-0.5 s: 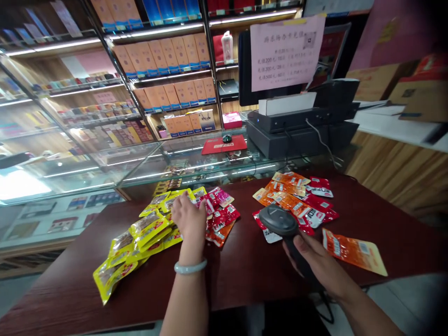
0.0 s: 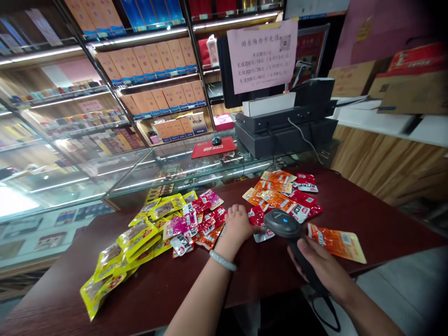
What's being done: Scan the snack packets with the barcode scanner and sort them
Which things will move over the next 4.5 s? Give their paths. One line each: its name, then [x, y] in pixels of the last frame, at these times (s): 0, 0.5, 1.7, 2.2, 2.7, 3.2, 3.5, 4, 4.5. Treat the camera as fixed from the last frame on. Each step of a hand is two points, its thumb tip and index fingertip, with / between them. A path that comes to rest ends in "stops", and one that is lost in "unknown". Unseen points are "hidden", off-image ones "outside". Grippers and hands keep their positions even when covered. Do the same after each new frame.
black barcode scanner: [290, 233] [287, 231] [281, 250] [266, 261] [313, 250] [291, 243] [277, 241] [279, 236] [284, 231]
red and white snack packet: [282, 222] [282, 222] [240, 234] [204, 218] [201, 225] [201, 225] [201, 225] hidden hidden
red and white snack packet: [259, 224] [270, 230] [276, 225] [276, 225] [280, 218] [253, 231] [228, 228] [206, 225] [206, 225]
left hand: [262, 228]/[245, 212] [259, 224]/[257, 219] [239, 224]/[229, 213] [204, 214]/[191, 206] [276, 230]/[270, 219] [256, 240]/[245, 230] [230, 237]/[219, 228] [247, 199]/[240, 193] [243, 193]/[244, 196]
right hand: [296, 237]/[288, 244] [293, 231]/[285, 243] [290, 257]/[282, 269] [275, 268]/[267, 278] [324, 257]/[309, 260] [299, 248]/[289, 255] [285, 247]/[279, 257] [288, 241]/[279, 248] [292, 233]/[282, 240]

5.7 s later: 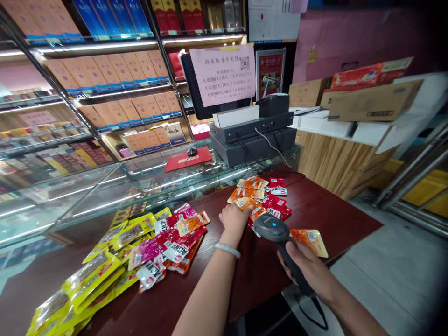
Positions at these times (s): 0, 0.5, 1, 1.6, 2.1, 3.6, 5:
black barcode scanner: [277, 237] [265, 233] [253, 252] [296, 241] [287, 247] [271, 249] [263, 269]
small orange snack packet: [255, 211] [241, 224] [189, 223] stops
red and white snack packet: hidden hidden [257, 225] [262, 224] [253, 254] [251, 255] [231, 228]
left hand: [251, 207]/[238, 210] [234, 213]/[232, 216] [182, 215]/[171, 210] [269, 237]/[254, 218] [244, 256]/[238, 254] [256, 263]/[237, 243] [231, 227]/[228, 226]
right hand: [285, 240]/[282, 255] [271, 236]/[269, 251] [260, 259]/[254, 263] [303, 246]/[298, 260] [295, 251]/[291, 266] [278, 255]/[275, 268] [271, 278]/[265, 283]

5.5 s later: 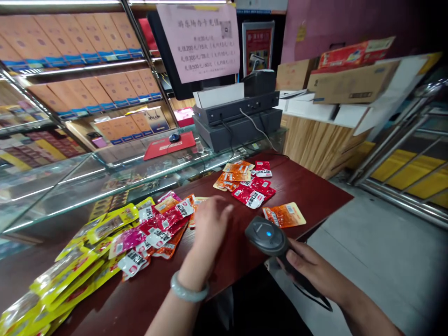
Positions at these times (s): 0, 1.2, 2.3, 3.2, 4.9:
black barcode scanner: [272, 244] [267, 232] [283, 230] [239, 241] [230, 132]
large orange snack packet: [284, 216] [230, 225] [186, 236] [186, 236] hidden
red and white snack packet: [243, 193] [243, 193] [250, 192] [214, 222] [186, 228]
left hand: [226, 206]/[221, 201] [228, 235]/[215, 224] [245, 190]/[249, 192] [217, 224]/[212, 216] unknown
right hand: [281, 251]/[269, 252] [277, 239]/[268, 247] [293, 235]/[284, 243] [247, 247]/[247, 260] [238, 118]/[236, 149]

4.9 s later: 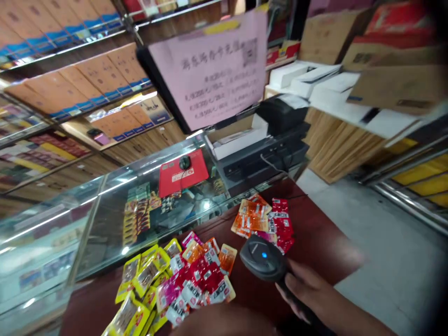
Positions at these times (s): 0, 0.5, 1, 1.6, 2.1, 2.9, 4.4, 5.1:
black barcode scanner: [270, 265] [311, 256] [308, 249] [285, 258] [270, 273] [262, 291] [253, 292] [265, 294]
small orange snack packet: [243, 225] [243, 225] [243, 225] [249, 242] [241, 262] [196, 276] [187, 279] [187, 279]
red and white snack packet: hidden hidden hidden hidden [243, 259] [243, 259] [243, 259] [240, 303]
right hand: [284, 279]/[278, 292] [322, 261]/[319, 276] [318, 252]/[316, 267] [290, 266]/[292, 274] [275, 280]/[278, 284] [269, 297]/[274, 308] [260, 301]/[267, 309] [273, 304]/[280, 313]

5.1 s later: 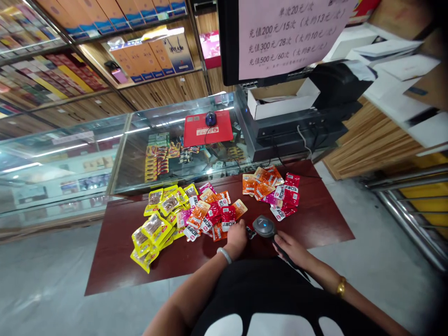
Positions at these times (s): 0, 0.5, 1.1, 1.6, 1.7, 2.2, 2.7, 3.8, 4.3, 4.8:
black barcode scanner: [267, 231] [260, 229] [267, 216] [271, 209] [262, 206] [266, 209] [281, 213] [273, 211] [280, 213] [259, 216]
red and white snack packet: [246, 231] [237, 220] hidden hidden hidden [231, 219] hidden hidden hidden hidden
small orange snack packet: [249, 184] [249, 184] [251, 183] [249, 190] [246, 199] [219, 205] [222, 208] hidden hidden hidden
small orange snack packet: hidden hidden [272, 174] [272, 174] [272, 174] [272, 174] hidden [223, 202] [223, 202] hidden
small orange snack packet: hidden hidden hidden hidden hidden [278, 173] [278, 173] [278, 173] [264, 181] [247, 189]
left hand: [243, 231]/[244, 227] [238, 230]/[233, 226] [250, 192]/[241, 194] [250, 202]/[244, 197] [248, 212]/[242, 206] [223, 211]/[215, 203] unknown
right hand: [274, 235]/[274, 244] [266, 233]/[266, 241] [272, 222]/[268, 226] [276, 213]/[273, 220] [269, 209]/[266, 217] [271, 213]/[269, 220] [286, 217]/[282, 223] [280, 215]/[280, 224] [287, 217]/[283, 225] [266, 219]/[266, 228]

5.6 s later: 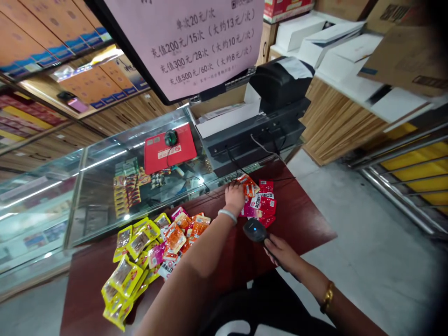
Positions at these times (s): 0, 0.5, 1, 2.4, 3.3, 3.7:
black barcode scanner: [258, 234] [254, 239] [231, 249] [272, 226] [238, 243] [267, 237]
small orange snack packet: [245, 189] [230, 208] [202, 229] [203, 226] hidden hidden
small orange snack packet: [250, 184] [250, 184] [250, 184] [240, 196] [192, 213] [192, 213]
left hand: [244, 195]/[243, 185] [229, 208]/[230, 209] [201, 230]/[202, 233] [239, 194]/[232, 192] [180, 232]/[165, 229] [248, 206]/[239, 199]
right hand: [263, 239]/[264, 247] [259, 244]/[260, 250] [236, 254]/[240, 259] [279, 231]/[277, 239] [244, 248]/[247, 253] [273, 242]/[274, 252]

